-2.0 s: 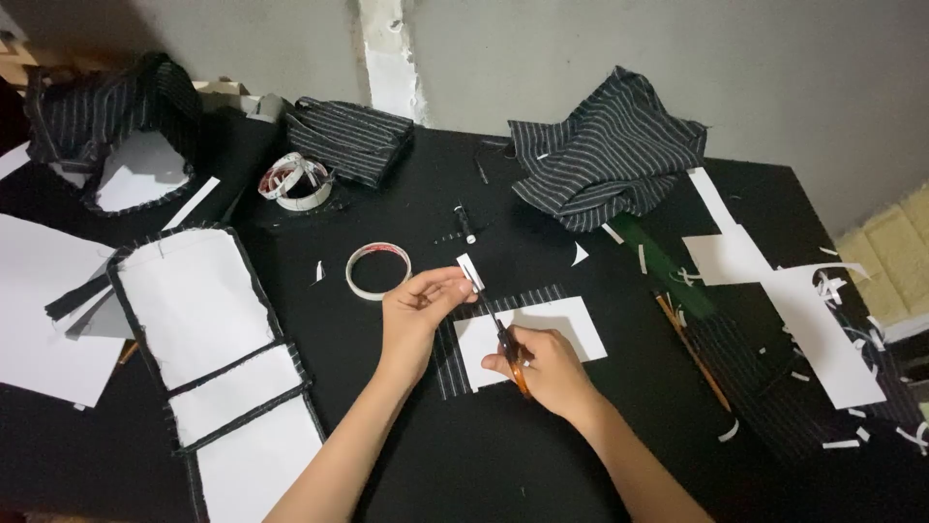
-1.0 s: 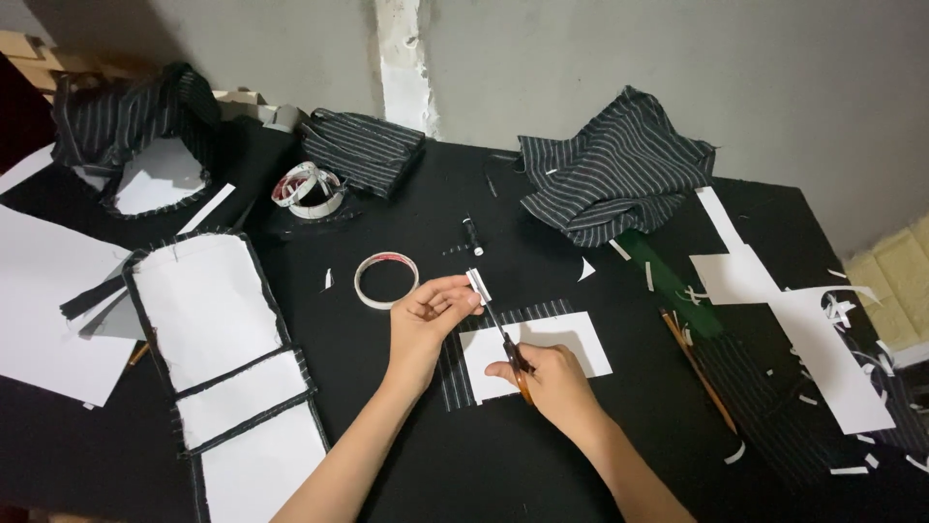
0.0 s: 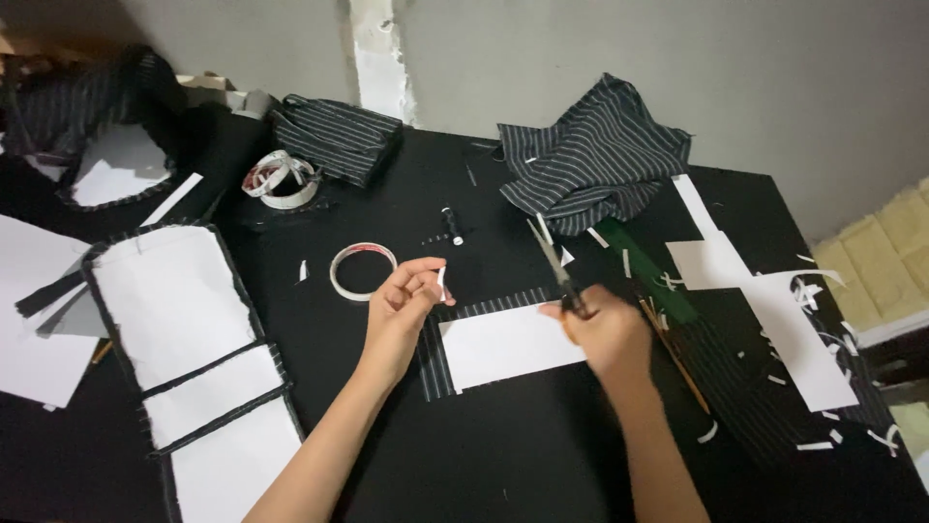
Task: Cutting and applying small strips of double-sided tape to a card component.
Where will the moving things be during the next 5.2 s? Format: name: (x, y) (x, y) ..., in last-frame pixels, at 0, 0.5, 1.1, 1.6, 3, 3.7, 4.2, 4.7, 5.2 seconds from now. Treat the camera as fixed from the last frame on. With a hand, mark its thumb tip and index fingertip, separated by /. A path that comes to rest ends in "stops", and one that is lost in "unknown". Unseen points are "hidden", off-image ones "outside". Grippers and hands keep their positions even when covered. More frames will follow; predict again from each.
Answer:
scissors with black and amber handles: (563, 279) (603, 286) stops
narrow white tape strip: (441, 283) (483, 328) (556, 305) (549, 363) (545, 366) (544, 365) (544, 366) (548, 369) hidden
narrow white tape strip: (544, 228) (562, 259) stops
left hand: (441, 289)/(443, 262) (465, 297)/(488, 290) (490, 329)/(507, 305) (520, 368)/(539, 362) (521, 369)/(536, 365) (513, 375)/(532, 376) (510, 373)/(530, 371) (511, 380)/(543, 373) (500, 388)/(549, 374)
right hand: (546, 316)/(573, 323) (546, 304)/(542, 301) (570, 321)/(559, 316) (604, 340)/(561, 359) (599, 344)/(557, 365) (598, 343)/(558, 364) (596, 342)/(557, 364) (599, 343)/(561, 367) (677, 330)/(637, 338)

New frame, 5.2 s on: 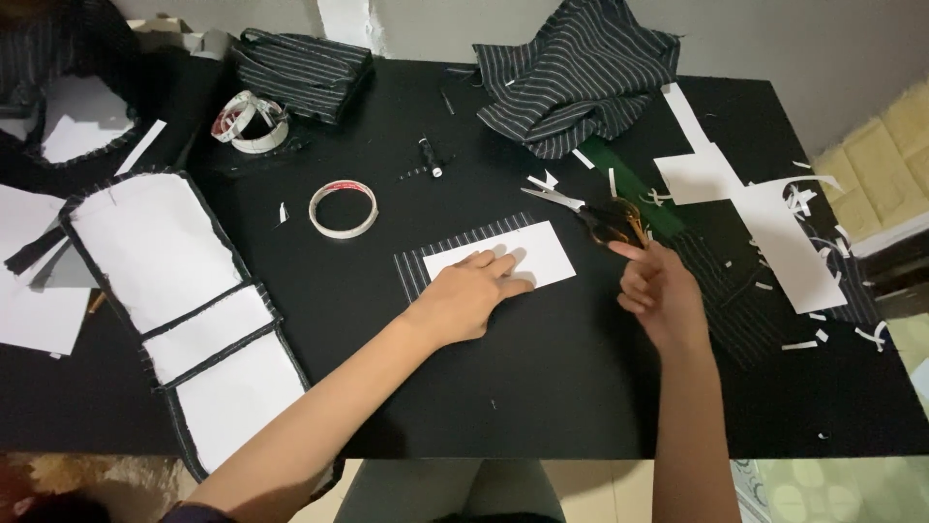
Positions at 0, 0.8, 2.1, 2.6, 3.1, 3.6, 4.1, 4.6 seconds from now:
narrow white tape strip: (540, 183) (539, 181) (555, 155) (562, 264) (554, 264) stops
left hand: (481, 308)/(528, 292) (492, 293)/(516, 278) (501, 285)/(517, 271) (505, 283)/(519, 273) (505, 281)/(529, 275) (501, 282)/(530, 275) (498, 281)/(533, 274) (494, 286)/(532, 284)
right hand: (655, 238)/(616, 252) (550, 192)/(557, 194) (580, 166)/(571, 167) (582, 228)/(573, 258) (576, 222)/(568, 272) stops

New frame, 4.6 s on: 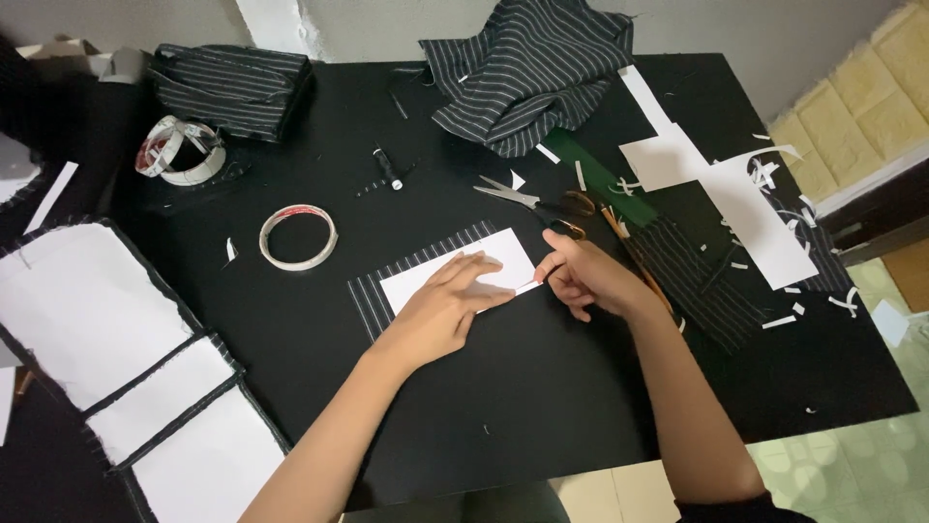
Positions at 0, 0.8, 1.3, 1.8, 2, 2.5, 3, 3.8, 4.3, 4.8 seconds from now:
scissors with black and amber handles: (537, 202) (537, 202) (537, 202) (537, 202) (537, 202) (537, 202) (537, 202) (535, 204) (541, 207) (497, 224)
thin roll of double-sided tape: (298, 237) (298, 237) (298, 237) (298, 237) (301, 233) (392, 219) (399, 222) (336, 202) (306, 205) (329, 203)
left hand: (468, 308)/(508, 302) (473, 321)/(518, 298) (468, 334)/(525, 291) (381, 255)/(402, 208) (315, 274)/(312, 244) (410, 260)/(405, 246) (417, 263)/(415, 248) (366, 242)/(372, 238) (302, 218)/(299, 207) (325, 230)/(305, 188)
right hand: (542, 228)/(537, 283) (546, 225)/(536, 282) (616, 197)/(583, 227) (594, 210)/(585, 207) (570, 211)/(560, 206) (418, 248)/(410, 202) (437, 244)/(442, 240) (544, 228)/(566, 200) (545, 246)/(574, 235) (475, 275)/(509, 252)

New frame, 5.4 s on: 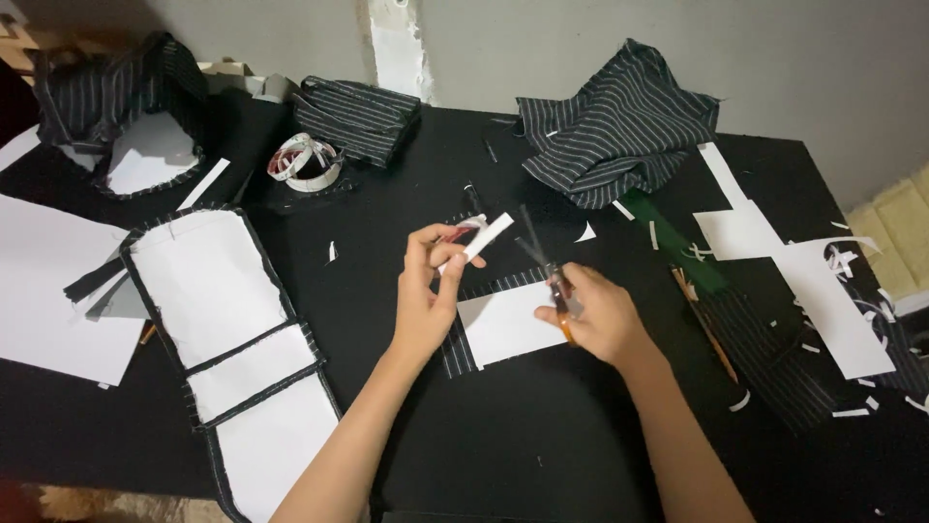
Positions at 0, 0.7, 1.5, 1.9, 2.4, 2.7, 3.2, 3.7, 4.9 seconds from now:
scissors with black and amber handles: (553, 280) (530, 289) (533, 285) (526, 292) (521, 282) (521, 293) (503, 299) stops
thin roll of double-sided tape: (460, 237) (476, 247) (405, 247) (417, 248) stops
narrow white tape strip: (498, 225) (519, 242) (498, 263) (490, 276) (445, 234) (462, 239) (473, 246) stops
left hand: (460, 252)/(455, 231) (479, 266)/(474, 240) (454, 253)/(461, 255) (484, 285)/(484, 281) (447, 244)/(444, 234) (462, 253)/(459, 236) (476, 260)/(469, 236) stops
right hand: (536, 318)/(564, 300) (518, 329)/(549, 327) (561, 302)/(559, 262) (553, 306)/(546, 268) (522, 310)/(530, 275) (497, 322)/(514, 323) (486, 334)/(508, 341) (487, 330)/(509, 342) (483, 329)/(518, 350)

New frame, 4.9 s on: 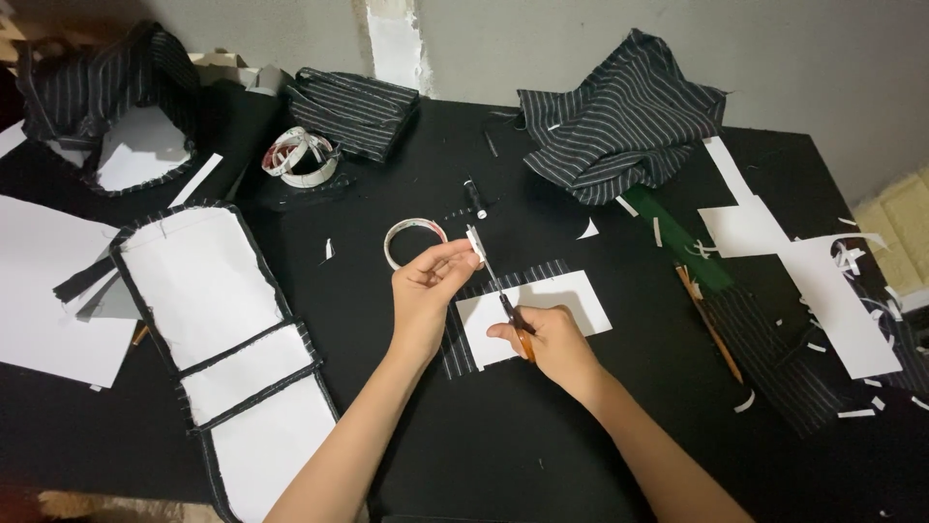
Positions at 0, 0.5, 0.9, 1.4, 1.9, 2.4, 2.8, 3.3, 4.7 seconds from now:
scissors with black and amber handles: (505, 301) (512, 295) (633, 256) (648, 261) stops
small white card backed with pinstriped fabric: (525, 315) (525, 315) (525, 315) (525, 315) (524, 310) (525, 286) (527, 280) (523, 273) (523, 273)
narrow white tape strip: (473, 245) (468, 249) (489, 261) (544, 302) (646, 235) (584, 327) (563, 349) (562, 344) (566, 342)
narrow white tape strip: (479, 241) (482, 241) (589, 229) stops
left hand: (477, 260)/(470, 239) (469, 259)/(469, 238) (466, 259)/(491, 256) (529, 299)/(536, 334) (508, 327)/(540, 311) (561, 334)/(548, 294) (558, 323)/(562, 302) (562, 326)/(564, 298) (566, 356)/(563, 296)
right hand: (483, 330)/(519, 351) (494, 331)/(527, 330) (636, 281)/(665, 261) (547, 307)/(545, 299) (680, 238)/(651, 238) (624, 268)/(587, 325) (604, 283)/(570, 347) stops

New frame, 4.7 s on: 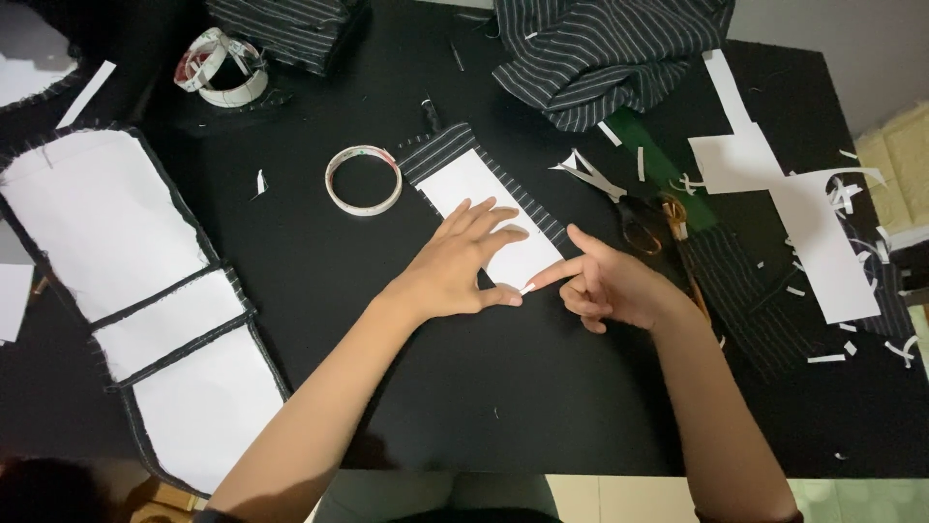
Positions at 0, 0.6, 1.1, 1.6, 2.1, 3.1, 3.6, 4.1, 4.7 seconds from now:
narrow white tape strip: (569, 161) (569, 161) (569, 161) (569, 161) (586, 145) (534, 278) stops
left hand: (524, 306)/(525, 239) (526, 309)/(526, 237) (528, 294)/(527, 238) (537, 269)/(522, 236) (521, 268)/(517, 235) (516, 268)/(525, 240) (518, 267)/(524, 239) (527, 280)/(525, 237) (530, 281)/(524, 237)
right hand: (572, 222)/(534, 290) (588, 226)/(553, 246) (704, 168)/(642, 185) (599, 175)/(604, 167) (595, 156)/(595, 156) (545, 266)/(550, 272) (543, 268)/(547, 271) (540, 270)/(544, 269) (534, 277)/(541, 270)

